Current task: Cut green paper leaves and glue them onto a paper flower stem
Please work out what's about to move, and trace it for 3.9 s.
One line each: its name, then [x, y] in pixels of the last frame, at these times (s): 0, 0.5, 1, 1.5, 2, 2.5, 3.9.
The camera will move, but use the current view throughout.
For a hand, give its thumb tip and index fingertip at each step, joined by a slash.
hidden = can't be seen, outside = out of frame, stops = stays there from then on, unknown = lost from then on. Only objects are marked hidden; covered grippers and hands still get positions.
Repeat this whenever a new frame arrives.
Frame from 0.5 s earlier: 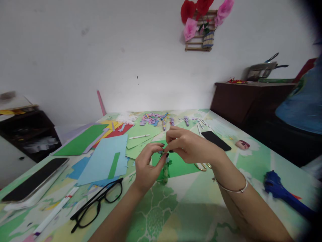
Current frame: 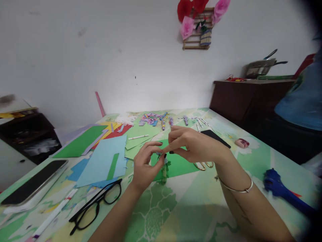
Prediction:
paper flower stem with green leaves: [164, 168] [166, 171] [176, 185] [172, 198] [168, 171] [166, 155] [164, 156]
blue hot glue gun: [279, 188] [279, 188] [279, 188] [285, 193] [271, 183] [254, 171] [204, 179]
left hand: [163, 155]/[163, 153] [167, 163]/[166, 165] [177, 176]/[179, 181] [176, 185]/[177, 191] [174, 151]/[180, 157] [168, 158]/[172, 155] [168, 165]/[173, 167]
right hand: [173, 149]/[166, 158] [182, 150]/[176, 151] [227, 191]/[219, 187] [289, 205]/[279, 188] unknown

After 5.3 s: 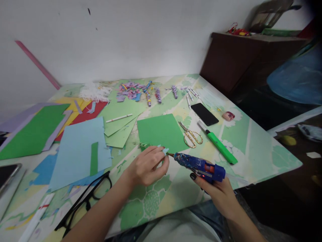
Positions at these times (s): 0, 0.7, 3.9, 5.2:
blue hot glue gun: [201, 167] [200, 166] [252, 154] [252, 154]
left hand: [165, 159]/[169, 162] [165, 159]/[169, 160] [161, 158]/[166, 155] [161, 162]/[166, 159]
right hand: [194, 177]/[193, 165] [192, 177]/[192, 163] [169, 157]/[168, 159] [173, 158]/[174, 166]

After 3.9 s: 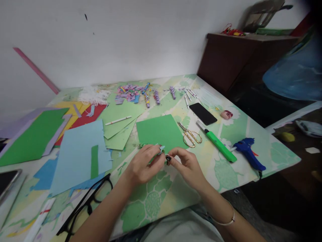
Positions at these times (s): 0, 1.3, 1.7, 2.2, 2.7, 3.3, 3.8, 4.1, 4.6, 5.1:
paper flower stem with green leaves: [156, 150] [157, 151] [158, 151] [159, 152] [161, 153] [161, 154] [159, 155] [158, 154] stops
left hand: [160, 158]/[166, 155] [160, 162]/[165, 159] [161, 164]/[167, 161] [160, 165]/[167, 162] [162, 161]/[167, 158] [162, 158]/[165, 153] [161, 158]/[163, 151] [160, 158]/[160, 148] stops
right hand: [169, 157]/[167, 159] [172, 158]/[173, 166] [169, 155]/[174, 165] [171, 157]/[171, 157] [173, 159]/[167, 156] [174, 159]/[167, 156] [178, 158]/[169, 154] [177, 160]/[167, 156] [173, 161]/[162, 154] [182, 159]/[176, 151]

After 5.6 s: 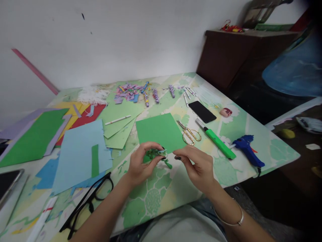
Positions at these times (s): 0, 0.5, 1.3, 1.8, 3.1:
paper flower stem with green leaves: [155, 154] [157, 156] [158, 160] [161, 165] [152, 130]
left hand: [160, 156]/[159, 148] [162, 159]/[161, 150] [163, 164]/[159, 152] [166, 171]/[163, 157] [157, 133]/[155, 121]
right hand: [182, 155]/[174, 156] [176, 161]/[168, 158] [179, 165]/[173, 159] [177, 169]/[175, 165] [190, 134]/[192, 134]

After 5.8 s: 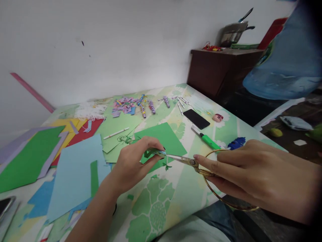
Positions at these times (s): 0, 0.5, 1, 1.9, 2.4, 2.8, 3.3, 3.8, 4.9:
paper flower stem with green leaves: [152, 152] [155, 153] [154, 152] [155, 151] [155, 151] [154, 149] [147, 138] [142, 143] [156, 129]
gold-handled scissors: hidden hidden hidden [195, 166] [194, 163] [192, 162] [194, 140] stops
left hand: [158, 153]/[161, 150] [161, 155]/[164, 151] [160, 154]/[163, 150] [159, 153]/[162, 149] [159, 152]/[161, 150] [160, 150]/[159, 146] [141, 130]/[135, 122] [130, 129]/[131, 119] [158, 138]/[152, 127]

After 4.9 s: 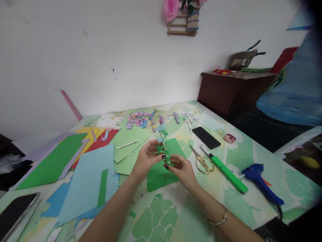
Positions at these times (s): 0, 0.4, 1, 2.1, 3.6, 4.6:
paper flower stem with green leaves: [164, 146] [164, 148] [162, 150] [168, 146] [166, 150] [170, 149]
left hand: [165, 155]/[160, 143] [164, 153]/[161, 148] [162, 151]/[158, 149] [157, 146]/[157, 139] [156, 147]/[155, 143] [156, 152]/[152, 143]
right hand: [166, 167]/[168, 158] [165, 169]/[166, 158] [165, 171]/[165, 159] [168, 165]/[173, 156] [168, 174]/[168, 162] [170, 174]/[170, 162]

